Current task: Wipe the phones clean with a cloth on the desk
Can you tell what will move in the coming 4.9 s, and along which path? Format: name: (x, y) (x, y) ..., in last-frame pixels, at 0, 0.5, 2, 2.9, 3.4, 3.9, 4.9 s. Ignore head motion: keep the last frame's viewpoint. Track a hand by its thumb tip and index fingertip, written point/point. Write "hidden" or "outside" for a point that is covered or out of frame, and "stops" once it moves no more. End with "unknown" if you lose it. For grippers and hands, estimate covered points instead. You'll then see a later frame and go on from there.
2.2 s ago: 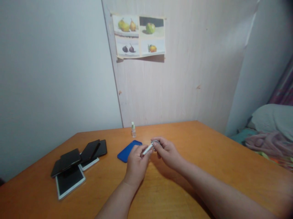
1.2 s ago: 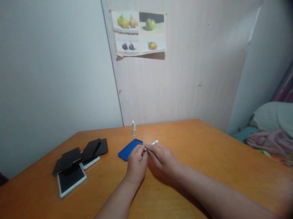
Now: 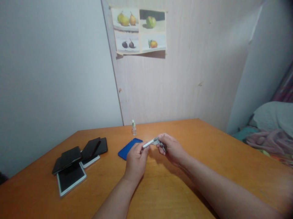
white smartphone: (149, 144) (149, 144) (151, 146) (151, 147) (151, 147) (151, 148) (156, 148)
small grey cleaning cloth: (158, 143) (153, 150) (155, 155) (157, 144) (157, 142) (149, 146) (171, 137)
left hand: (148, 148)/(150, 145) (148, 148)/(150, 145) (148, 150)/(152, 146) (150, 150)/(154, 147) (149, 150)/(152, 147) (149, 151)/(150, 145) (150, 153)/(150, 155)
right hand: (158, 137)/(158, 141) (153, 142)/(153, 148) (151, 143)/(154, 151) (153, 144)/(158, 150) (154, 144)/(156, 146) (154, 150)/(153, 151) (168, 136)/(171, 140)

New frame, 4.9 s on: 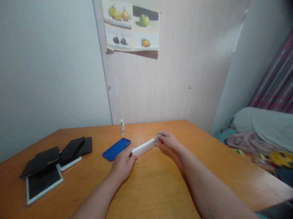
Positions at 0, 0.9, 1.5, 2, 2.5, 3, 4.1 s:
small grey cleaning cloth: (158, 138) (153, 139) (141, 149) (137, 153) (147, 144) (155, 139) (155, 142)
right hand: (156, 137)/(158, 141) (152, 138)/(153, 141) (142, 146)/(145, 149) (140, 149)/(142, 152) (147, 143)/(149, 145) (154, 138)/(154, 141) (153, 137)/(155, 140)

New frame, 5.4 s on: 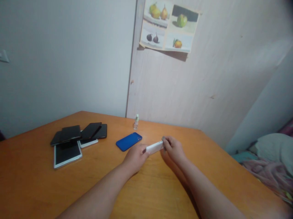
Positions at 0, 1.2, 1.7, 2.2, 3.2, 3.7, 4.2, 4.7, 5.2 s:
small grey cleaning cloth: (164, 142) (153, 151) (152, 150) (153, 149) (157, 147) (159, 144) (152, 149) (151, 150) (151, 151)
right hand: (162, 141)/(161, 144) (154, 146)/(152, 150) (153, 146)/(150, 149) (154, 146)/(150, 147) (158, 143)/(155, 144) (160, 143)/(156, 143) (154, 146)/(149, 147) (153, 147)/(149, 148) (153, 147)/(150, 149)

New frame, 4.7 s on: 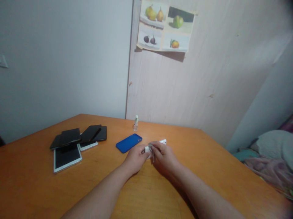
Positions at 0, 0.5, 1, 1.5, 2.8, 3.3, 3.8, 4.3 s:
small grey cleaning cloth: (152, 151) (151, 152) (149, 153) (158, 147) (149, 152) (153, 150) (160, 146) (163, 144)
right hand: (153, 148)/(149, 149) (153, 148)/(150, 150) (152, 149)/(147, 152) (158, 145)/(155, 145) (152, 149)/(147, 151) (155, 147)/(151, 149) (160, 144)/(156, 143) (164, 142)/(160, 140)

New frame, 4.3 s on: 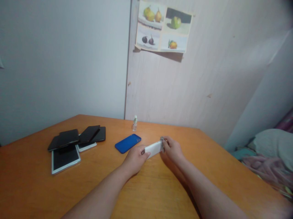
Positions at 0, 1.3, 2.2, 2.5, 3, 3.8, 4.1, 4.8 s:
small grey cleaning cloth: (162, 144) (159, 145) (151, 151) (157, 146) (160, 145) (151, 151) (158, 144) (153, 149)
right hand: (163, 141)/(159, 140) (159, 143)/(156, 142) (152, 148)/(149, 147) (157, 145)/(154, 144) (160, 143)/(157, 142) (153, 149)/(149, 148) (159, 145)/(155, 143) (155, 147)/(151, 145)

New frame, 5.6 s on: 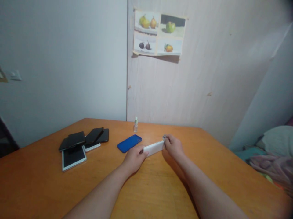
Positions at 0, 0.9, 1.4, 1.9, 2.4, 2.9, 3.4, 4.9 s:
white smartphone: (153, 148) (157, 169) (158, 188) (157, 187) (156, 188) (157, 190) (172, 202) (175, 202)
small grey cleaning cloth: (165, 139) (167, 137) (169, 149) (172, 171) (168, 175) (170, 179) (180, 186) (175, 207)
left hand: (148, 153)/(148, 154) (149, 182)/(151, 179) (149, 211)/(152, 196) (152, 208)/(144, 182) (150, 206)/(144, 185) (151, 209)/(146, 188) outside/(159, 193) outside/(157, 201)
right hand: (166, 139)/(163, 138) (169, 135)/(165, 134) (169, 147)/(166, 149) (174, 169)/(169, 166) (169, 178)/(166, 172) (173, 182)/(168, 178) (183, 184)/(179, 180) outside/(174, 198)

